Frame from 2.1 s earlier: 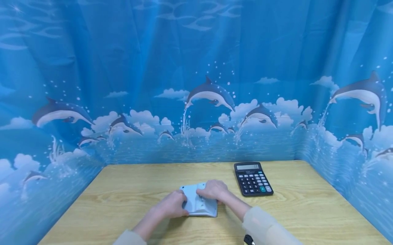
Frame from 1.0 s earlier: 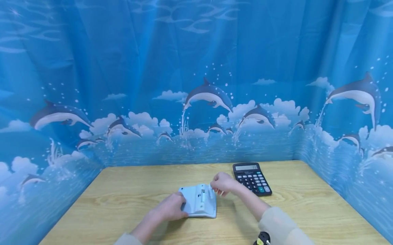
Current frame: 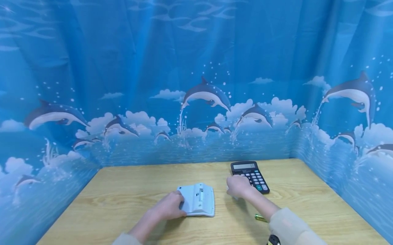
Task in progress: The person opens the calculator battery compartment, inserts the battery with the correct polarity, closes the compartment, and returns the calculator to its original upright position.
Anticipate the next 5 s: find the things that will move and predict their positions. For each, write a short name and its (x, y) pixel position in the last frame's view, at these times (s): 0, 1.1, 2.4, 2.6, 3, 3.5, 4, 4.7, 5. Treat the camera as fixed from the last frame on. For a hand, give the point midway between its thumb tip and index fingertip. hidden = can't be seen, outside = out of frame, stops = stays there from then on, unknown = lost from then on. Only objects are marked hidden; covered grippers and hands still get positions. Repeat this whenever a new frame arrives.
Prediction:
green battery: (261, 218) (261, 218) (265, 219) (265, 220) (266, 219) (260, 215) (247, 204) (226, 187) (219, 185)
right hand: (229, 191) (232, 195) (258, 216) (259, 217) (259, 217) (254, 210) (240, 199) (224, 185) (219, 183)

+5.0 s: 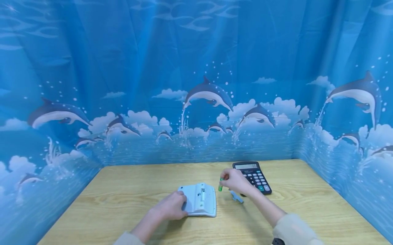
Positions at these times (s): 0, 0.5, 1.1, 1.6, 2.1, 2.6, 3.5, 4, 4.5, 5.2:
green battery: (221, 185) (211, 188) (207, 192) (203, 194) stops
right hand: (220, 183) (210, 185) (206, 187) (203, 186) (203, 189) stops

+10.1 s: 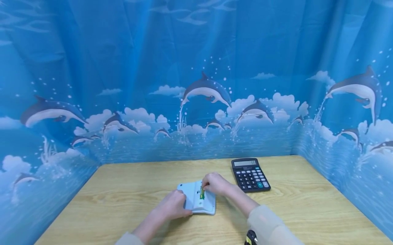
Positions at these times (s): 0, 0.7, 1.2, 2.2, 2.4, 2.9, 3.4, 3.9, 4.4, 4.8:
light blue battery cover: hidden (237, 196) (237, 196) (235, 194) (233, 194) (223, 191) (211, 190) (204, 191) stops
right hand: (202, 189) (208, 188) (221, 190) (233, 195) (231, 195) (221, 191) (209, 190) (201, 192) stops

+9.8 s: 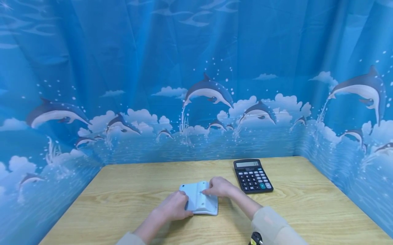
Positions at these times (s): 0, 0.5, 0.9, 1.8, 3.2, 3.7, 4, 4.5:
light blue calculator: (199, 198) (199, 198) (199, 199) (199, 199) (199, 199) (197, 195) (197, 191) (202, 185)
light blue battery cover: (203, 195) (203, 194) (203, 194) (203, 194) (202, 194) (200, 189) (201, 186) hidden
left hand: (189, 211) (188, 212) (186, 212) (186, 211) (186, 207) (182, 201) (178, 196) (183, 191)
right hand: (206, 194) (208, 191) (213, 184) (216, 190) (218, 192) (214, 190) (214, 189) (219, 182)

